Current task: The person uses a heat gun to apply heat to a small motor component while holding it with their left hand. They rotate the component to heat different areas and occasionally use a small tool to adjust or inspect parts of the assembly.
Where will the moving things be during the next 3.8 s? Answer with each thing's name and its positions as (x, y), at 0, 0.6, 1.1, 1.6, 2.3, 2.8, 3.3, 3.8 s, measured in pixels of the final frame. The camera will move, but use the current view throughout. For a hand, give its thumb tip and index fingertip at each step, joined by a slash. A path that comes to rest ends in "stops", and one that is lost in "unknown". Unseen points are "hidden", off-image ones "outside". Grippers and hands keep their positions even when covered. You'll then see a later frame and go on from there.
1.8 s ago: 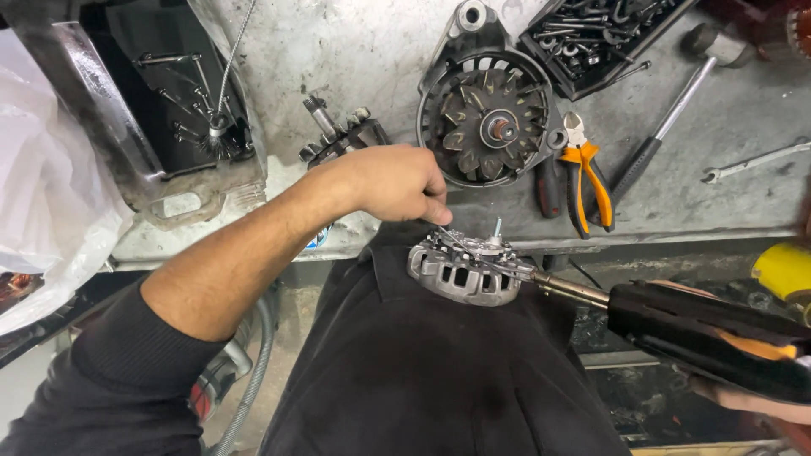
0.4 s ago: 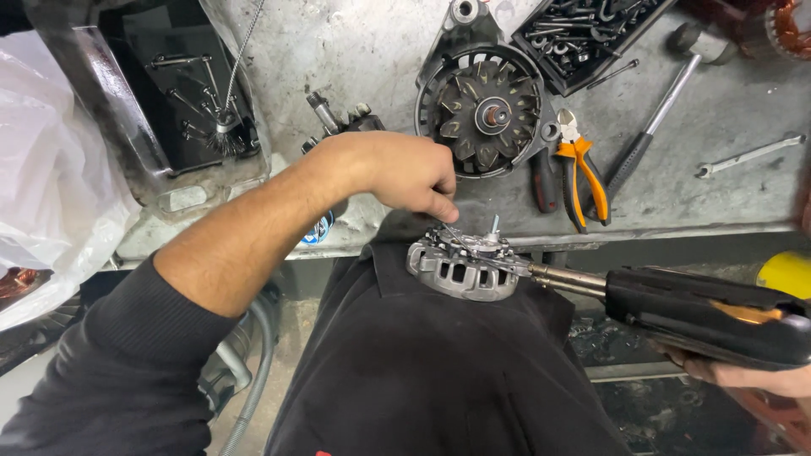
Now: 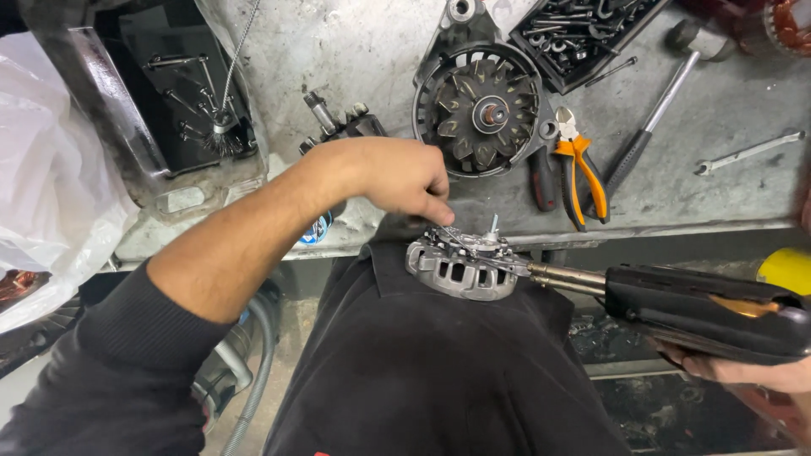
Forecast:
black soldering gun: hidden (680, 307) (674, 308) (667, 314) (668, 315) (668, 314) (662, 313) (681, 281)
silver alternator housing with rectifier: (465, 263) (465, 263) (465, 263) (465, 263) (465, 263) (465, 263) (465, 263) (496, 215)
small black-handled screwdriver: (441, 227) (436, 226) (427, 222) (424, 226) (428, 231) (432, 231) (423, 230) (429, 186)
left hand: (448, 224)/(425, 219) (446, 222)/(417, 216) (439, 215)/(405, 220) (436, 220)/(412, 215) (441, 230)/(421, 222) (431, 236)/(430, 217) (430, 229)/(417, 220) (454, 239)/(438, 185)

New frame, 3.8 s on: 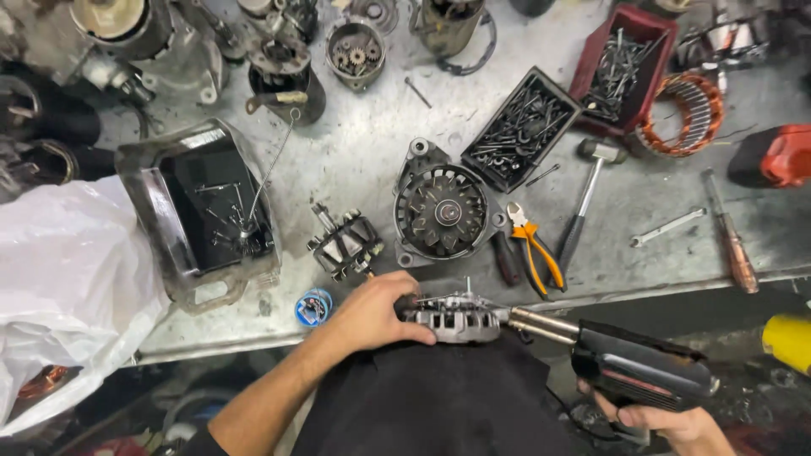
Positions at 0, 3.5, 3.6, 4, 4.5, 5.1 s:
black soldering gun: (630, 364) hidden hidden (667, 375) (649, 372) (609, 383)
silver alternator housing with rectifier: (454, 318) (464, 340) (463, 336) (462, 320) (454, 308) (427, 305)
small black-handled screwdriver: (405, 304) (367, 332) (367, 332) (372, 328) (373, 327) (379, 366)
left hand: (430, 345)/(413, 303) (413, 305)/(392, 323) (412, 303)/(392, 322) (411, 302)/(394, 316) (408, 300)/(394, 311) (405, 334)/(394, 346)

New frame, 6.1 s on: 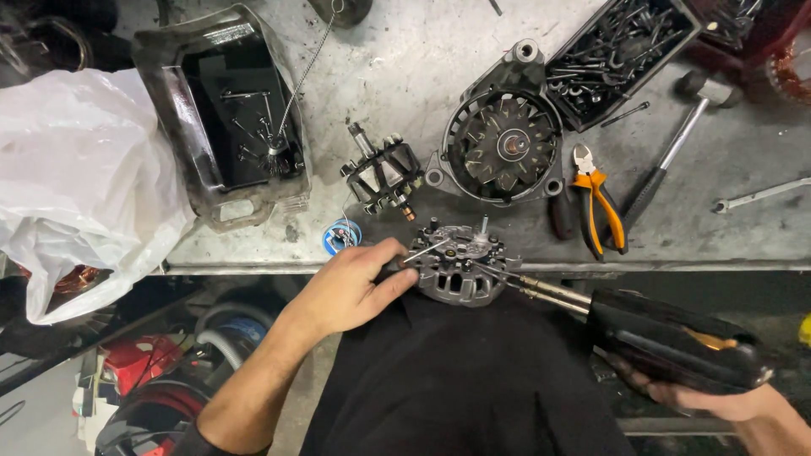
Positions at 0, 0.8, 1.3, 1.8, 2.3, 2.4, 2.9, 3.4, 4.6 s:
small black-handled screwdriver: (398, 263) (417, 273) (424, 270) (419, 268) (424, 260) (425, 259) (425, 256) (434, 261) (423, 247)
left hand: (410, 274)/(400, 262) (409, 294)/(427, 257) (412, 287)/(434, 257) (411, 288)/(424, 254) (402, 271)/(432, 248) (404, 271)/(434, 248) (402, 269)/(438, 246) (407, 260)/(442, 251) (419, 262)/(447, 250)
right hand: (664, 394)/(626, 339) (670, 384)/(633, 333) (663, 381)/(632, 332) (662, 388)/(635, 342) (665, 387)/(627, 337) (663, 389)/(627, 333) (671, 379)/(625, 331) (668, 387)/(631, 331) (679, 337)/(617, 333)

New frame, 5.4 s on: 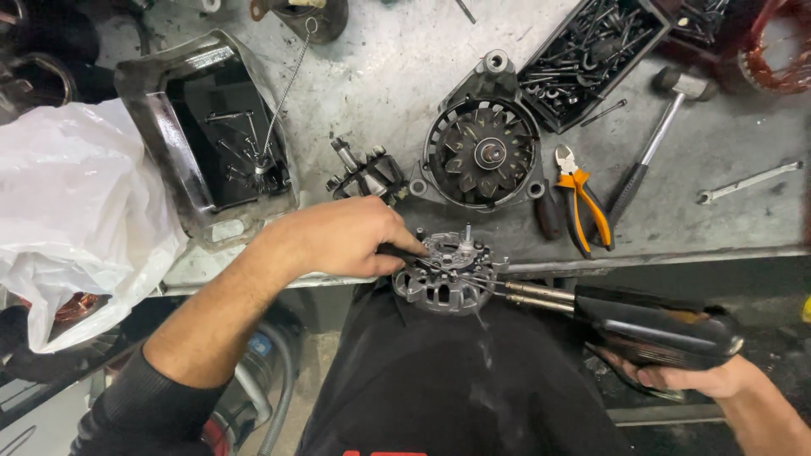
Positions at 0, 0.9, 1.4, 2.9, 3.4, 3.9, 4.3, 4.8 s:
black soldering gun: (644, 327) (642, 323) (645, 322) (649, 315) (650, 316) (647, 311) (641, 307) (629, 293)
left hand: (396, 268)/(422, 252) (390, 271)/(425, 251) (391, 271)/(424, 252) (393, 271)/(427, 256) (391, 272)/(425, 257) (397, 273)/(418, 256) (394, 271)/(416, 252) (437, 293)/(421, 250)
right hand: (651, 378)/(614, 335) (661, 332)/(607, 319) (647, 373)/(616, 329) (652, 375)/(614, 327) (652, 376)/(616, 330) (672, 367)/(620, 319) (649, 366)/(616, 324) (639, 350)/(601, 314)

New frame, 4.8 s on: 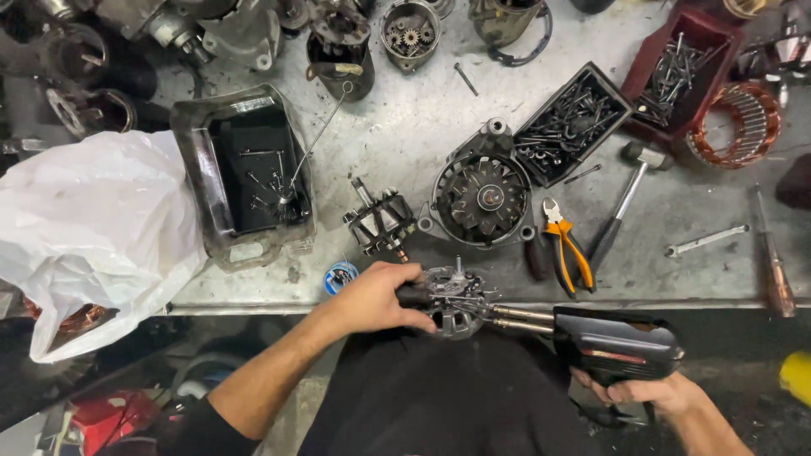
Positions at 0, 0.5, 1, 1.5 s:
small black-handled screwdriver: (413, 293) (385, 290) (396, 288) (404, 284)
left hand: (432, 329)/(418, 289) (387, 306)/(393, 288) (397, 305)/(399, 283) (405, 300)/(395, 281)

